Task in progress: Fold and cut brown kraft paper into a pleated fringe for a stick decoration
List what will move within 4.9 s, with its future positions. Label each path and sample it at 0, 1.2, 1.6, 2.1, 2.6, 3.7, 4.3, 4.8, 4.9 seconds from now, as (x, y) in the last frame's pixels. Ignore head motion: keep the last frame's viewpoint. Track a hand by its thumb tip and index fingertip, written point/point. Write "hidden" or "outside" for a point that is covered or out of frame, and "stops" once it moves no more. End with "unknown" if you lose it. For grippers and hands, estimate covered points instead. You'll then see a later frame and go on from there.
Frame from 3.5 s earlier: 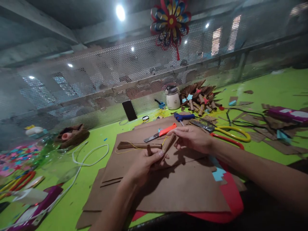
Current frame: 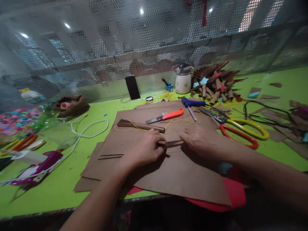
pleated brown paper strip: (174, 142) (174, 140) (173, 142) (176, 139) (175, 137) (176, 134) (176, 134) (170, 129) (168, 129)
folded brown paper bundle: (162, 146) (158, 138) (158, 137) (158, 138) (158, 137) (158, 138) (159, 138) (149, 132) (150, 133)
left hand: (163, 148)/(165, 150) (173, 144)/(169, 153) (174, 144)/(171, 152) (173, 145)/(171, 151) (174, 140)/(174, 142) (171, 138)/(170, 142) (171, 138)/(169, 147) (166, 128)/(162, 143) (165, 127)/(168, 143)
right hand: (186, 143)/(186, 145) (185, 135)/(183, 137) (184, 136)/(180, 136) (185, 136)/(179, 135) (183, 133)/(179, 133) (182, 135)/(177, 130) (182, 134)/(178, 131) (184, 128)/(177, 128) (184, 134)/(173, 131)

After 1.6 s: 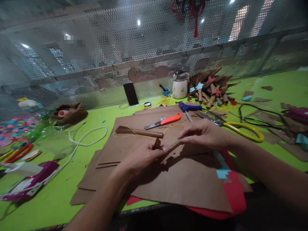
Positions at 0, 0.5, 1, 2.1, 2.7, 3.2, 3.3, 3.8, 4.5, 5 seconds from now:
pleated brown paper strip: (172, 148) (174, 145) (174, 143) (174, 140) (175, 140) (168, 135) (166, 135) (162, 138) (164, 142) (171, 149)
folded brown paper bundle: (157, 144) (157, 145) (157, 143) (157, 144) (158, 144) (148, 139) (149, 139) (145, 135) (149, 138) (159, 143)
left hand: (173, 150)/(170, 159) (172, 151)/(170, 157) (172, 146)/(173, 148) (170, 144)/(169, 147) (170, 144)/(168, 153) (164, 134)/(161, 149) (164, 133)/(167, 149) (162, 135)/(159, 143) (167, 140)/(168, 141) (176, 146)/(179, 149)
right hand: (183, 141)/(179, 141) (183, 142)/(178, 141) (182, 139)/(177, 138) (181, 141)/(175, 135) (180, 139)/(176, 136) (182, 134)/(176, 134) (182, 139)/(172, 137) (177, 158)/(165, 156) (174, 147)/(167, 133) (172, 137)/(177, 145)

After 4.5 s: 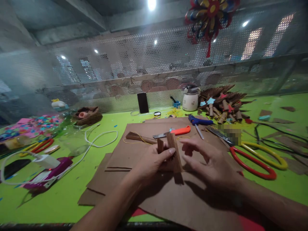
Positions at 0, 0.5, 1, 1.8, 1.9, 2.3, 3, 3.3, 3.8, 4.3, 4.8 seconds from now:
pleated brown paper strip: (174, 153) (181, 161) (182, 166) (184, 170) (184, 171) (177, 157) (172, 152) (173, 153) (174, 150) (180, 147) (186, 151)
folded brown paper bundle: (160, 146) (169, 153) (171, 156) (169, 153) (170, 153) (162, 148) (157, 147) (157, 147) (158, 148) (166, 156) (177, 171)
left hand: (177, 151)/(178, 153) (186, 158)/(189, 162) (192, 167)/(190, 168) (187, 166)/(182, 166) (188, 166)/(181, 167) (180, 155)/(175, 158) (175, 151)/(171, 154) (175, 151)/(171, 153) (175, 155)/(173, 157) (170, 158)/(173, 157) (169, 161)/(177, 157)
right hand: (185, 160)/(178, 144) (184, 149)/(187, 157) (181, 150)/(187, 159) (182, 148)/(190, 157) (182, 149)/(188, 159) (177, 166)/(184, 167) (174, 166)/(181, 170) (175, 167)/(180, 171) (178, 170)/(183, 175) (180, 157)/(178, 151) (183, 159)/(183, 150)

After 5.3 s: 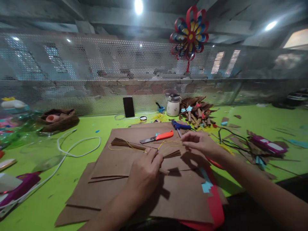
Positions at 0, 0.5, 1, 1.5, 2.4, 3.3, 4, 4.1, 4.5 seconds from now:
pleated brown paper strip: (171, 155) (169, 154) (152, 147) (143, 140) (142, 139) (146, 142) (148, 144) stops
folded brown paper bundle: (164, 171) (161, 167) (139, 148) (128, 145) (129, 147) (131, 148) (130, 146) (129, 145) (126, 145)
large scissors with red and yellow handles: (214, 151) (208, 146) (206, 146) (204, 163) (184, 173) (186, 177) (187, 177) (187, 177) (187, 180)
left hand: (154, 164)/(162, 161) (158, 163)/(164, 162) (156, 149)/(154, 150) (148, 141)/(145, 144) (148, 143)/(145, 143) (151, 145)/(148, 144) (147, 143)/(145, 140) (146, 142)/(144, 139) (145, 142)/(143, 142)
right hand: (183, 144)/(182, 142) (212, 153)/(209, 150) (216, 154)/(210, 144) (204, 178)/(197, 155) (182, 191)/(178, 173) (184, 191)/(181, 174) (183, 190)/(182, 175) (184, 192)/(182, 177) (187, 194)/(183, 178)

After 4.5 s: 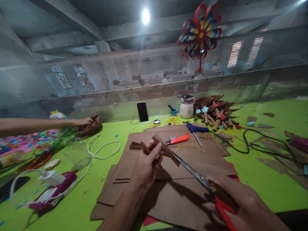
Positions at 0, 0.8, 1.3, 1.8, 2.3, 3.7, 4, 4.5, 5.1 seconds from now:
pleated brown paper strip: (167, 150) (171, 154) (172, 156) (172, 157) (171, 158) (174, 166) (173, 165) (174, 163) (184, 149)
folded brown paper bundle: (145, 148) (148, 151) (148, 152) (147, 152) (147, 153) (155, 152) (159, 153) (165, 153) (172, 154)
large scissors with red and yellow handles: (210, 187) (208, 184) (206, 183) (202, 183) (198, 183) (207, 155) (207, 159) (213, 170) (213, 170)
left hand: (163, 145)/(161, 146) (167, 149)/(164, 149) (168, 149)/(165, 152) (168, 149)/(163, 152) (166, 149)/(163, 153) (172, 153)/(167, 155) (175, 156)/(173, 154) unknown
right hand: (211, 202)/(205, 184) (208, 201)/(203, 180) (206, 200)/(200, 179) (200, 198)/(197, 180) (196, 198)/(192, 180) (208, 159)/(206, 152) (210, 162)/(207, 156) (174, 162)/(173, 163) (190, 139)/(187, 136)

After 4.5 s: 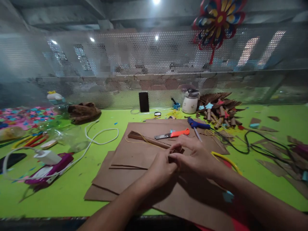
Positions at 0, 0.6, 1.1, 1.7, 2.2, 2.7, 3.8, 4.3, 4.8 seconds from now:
pleated brown paper strip: (172, 156) (184, 143) (181, 145) (180, 147) (181, 144) (180, 144) (178, 145) (180, 143) (180, 144)
folded brown paper bundle: (164, 145) (171, 146) (166, 146) (166, 148) (164, 146) (163, 146) (168, 154) (162, 149) (162, 148)
right hand: (172, 155)/(171, 155) (192, 133)/(188, 130) (189, 140)/(185, 135) (186, 141)/(183, 138) (187, 138)/(183, 137) (187, 139)/(183, 135) (187, 142)/(186, 139) (186, 141)/(184, 132) (186, 141)/(183, 133)

